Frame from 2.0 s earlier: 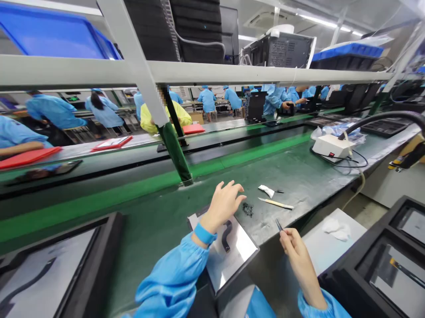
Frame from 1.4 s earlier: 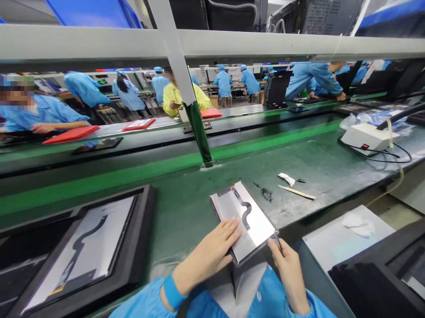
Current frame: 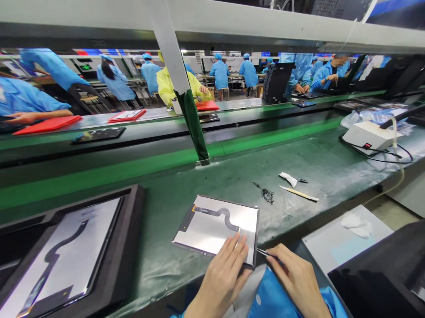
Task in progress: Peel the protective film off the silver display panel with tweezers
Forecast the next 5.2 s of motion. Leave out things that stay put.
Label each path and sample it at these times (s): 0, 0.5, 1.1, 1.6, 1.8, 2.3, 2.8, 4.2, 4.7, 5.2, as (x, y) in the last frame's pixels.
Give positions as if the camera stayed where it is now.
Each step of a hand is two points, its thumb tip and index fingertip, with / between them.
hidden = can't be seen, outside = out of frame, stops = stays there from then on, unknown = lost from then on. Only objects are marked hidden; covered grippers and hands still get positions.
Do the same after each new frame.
metal tweezers: (264, 253) (264, 252) (264, 254) (267, 254) (269, 253) (278, 251) (292, 244) (275, 233) (261, 263) (263, 263)
left hand: (245, 264)/(250, 246) (245, 263)/(249, 246) (244, 264)/(250, 246) (245, 264)/(251, 245) (244, 264)/(250, 246) (243, 263)/(250, 247) (242, 263)/(250, 249) (251, 252)/(254, 260) (250, 246)/(255, 254) (254, 249)/(258, 256)
right hand: (268, 255)/(263, 257) (268, 254)/(265, 261) (264, 253)/(272, 264) (268, 253)/(277, 265) (270, 254)/(279, 267) (281, 250)/(288, 263) (295, 244)/(299, 258) (278, 234)/(280, 244) (265, 262)/(268, 275) (266, 265)/(269, 275)

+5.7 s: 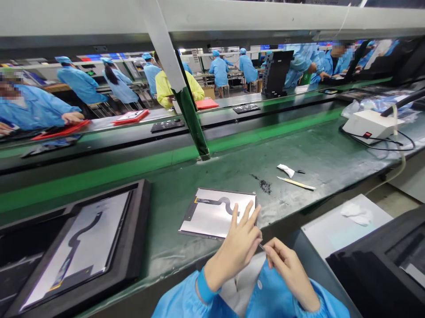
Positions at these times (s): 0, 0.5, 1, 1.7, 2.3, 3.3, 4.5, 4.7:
metal tweezers: (263, 247) (262, 246) (264, 245) (266, 248) (270, 248) (272, 251) (280, 236) (284, 234)
left hand: (254, 236)/(259, 242) (241, 245)/(248, 228) (240, 241)/(248, 227) (237, 239)/(249, 228) (240, 238)/(252, 225) (244, 237)/(253, 224) stops
right hand: (263, 245)/(266, 258) (265, 244)/(262, 257) (268, 243)/(266, 257) (271, 245)/(269, 261) (275, 247)/(273, 262) (276, 249)/(274, 267) (283, 238)/(277, 248) (285, 237)/(280, 247)

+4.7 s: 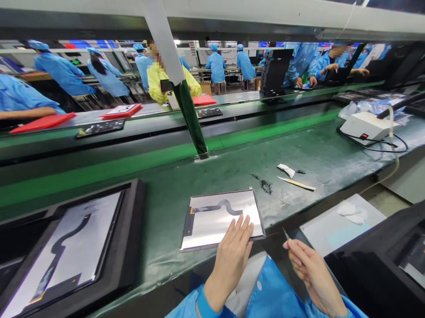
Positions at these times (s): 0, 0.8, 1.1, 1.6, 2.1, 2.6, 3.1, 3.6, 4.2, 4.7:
metal tweezers: (287, 236) (306, 231) (314, 228) (324, 223) (334, 218) (342, 217) (362, 214) (294, 213) (290, 209) (296, 224)
thin black film strip: (274, 230) (286, 230) (289, 228) (294, 226) (299, 224) (303, 223) (312, 222) (273, 209) (266, 184) hidden
left hand: (245, 237)/(254, 225) (245, 236)/(254, 224) (246, 237)/(254, 225) (245, 237)/(254, 225) (244, 238)/(253, 225) (243, 238)/(255, 225) (244, 238)/(254, 225) (262, 210)/(262, 215) (258, 177)/(261, 181) (263, 173)/(271, 162)
right hand: (289, 239)/(283, 249) (308, 234)/(301, 243) (315, 230)/(308, 240) (326, 228)/(319, 235) (334, 224)/(330, 233) (342, 223)/(338, 231) (360, 221)/(354, 227) (294, 218)/(293, 221) (293, 212)/(289, 211) (299, 230)/(295, 236)

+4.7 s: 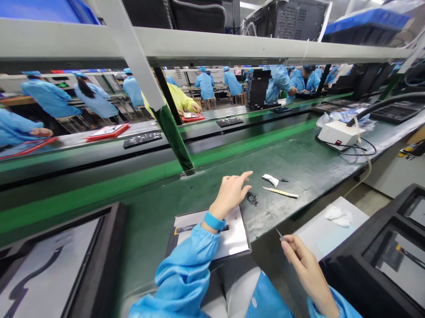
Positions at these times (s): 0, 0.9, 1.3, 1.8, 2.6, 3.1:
metal tweezers: (280, 235) (257, 257) (255, 250) (252, 248) (250, 248) (259, 238)
left hand: (246, 185)/(253, 174) (223, 260)/(225, 249) (226, 258)/(228, 246) (225, 258)/(229, 242) (225, 258)/(223, 236) (221, 258)/(221, 236)
right hand: (283, 241)/(281, 247) (261, 264)/(259, 267) (258, 253)/(257, 260) (254, 251)/(254, 258) (250, 249)/(258, 262) (259, 242)/(264, 251)

